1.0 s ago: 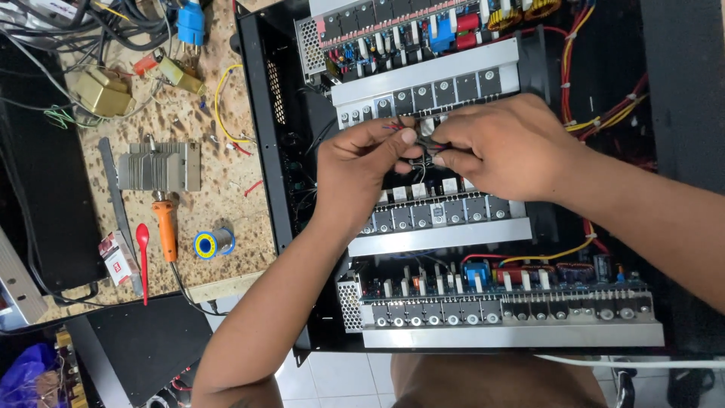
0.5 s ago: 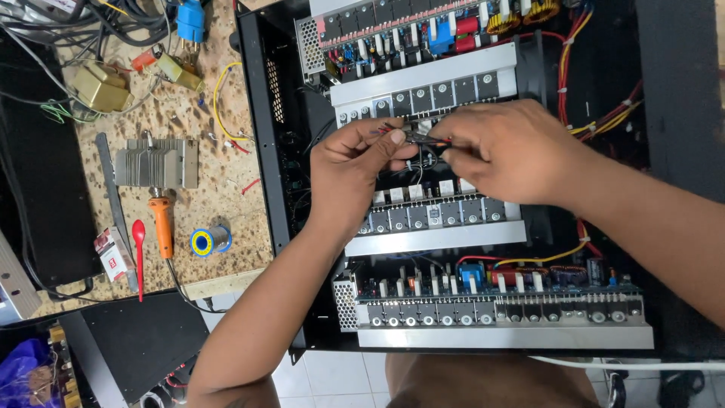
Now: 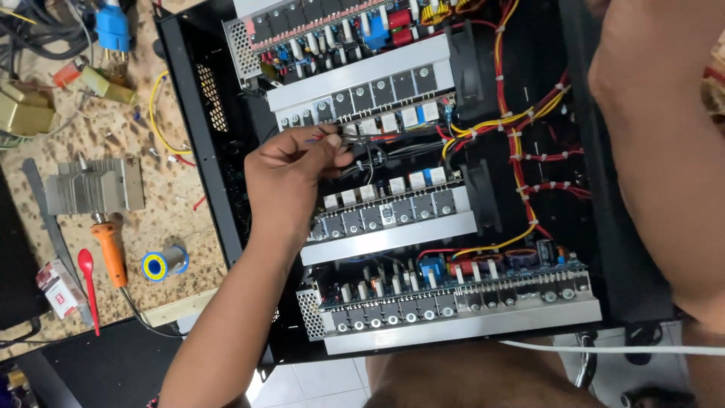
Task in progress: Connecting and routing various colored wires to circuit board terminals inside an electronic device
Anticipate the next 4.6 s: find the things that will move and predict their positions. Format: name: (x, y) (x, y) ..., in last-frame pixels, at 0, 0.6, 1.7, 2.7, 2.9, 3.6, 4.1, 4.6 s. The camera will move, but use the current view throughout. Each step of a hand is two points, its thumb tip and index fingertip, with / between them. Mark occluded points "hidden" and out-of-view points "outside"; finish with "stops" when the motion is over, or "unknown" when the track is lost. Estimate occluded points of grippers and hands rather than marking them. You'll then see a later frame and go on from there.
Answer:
black cable with red and blue wire ends: (353, 138) (347, 146) (323, 162) (340, 161) (333, 159) (340, 157) (358, 128) (369, 111)
left hand: (337, 139)/(336, 131) (341, 158)/(340, 144) (313, 175)/(306, 151) (313, 167)/(321, 172) (311, 167)/(316, 166) (323, 167)/(324, 153) (352, 147)/(353, 163) (363, 128)/(365, 135)
right hand: outside/(602, 0) (380, 157)/(362, 139) (351, 153)/(369, 171) (368, 150)/(360, 145) (357, 166)/(349, 149) (368, 152)/(363, 153) (380, 136)/(384, 131) (389, 124)/(397, 121)

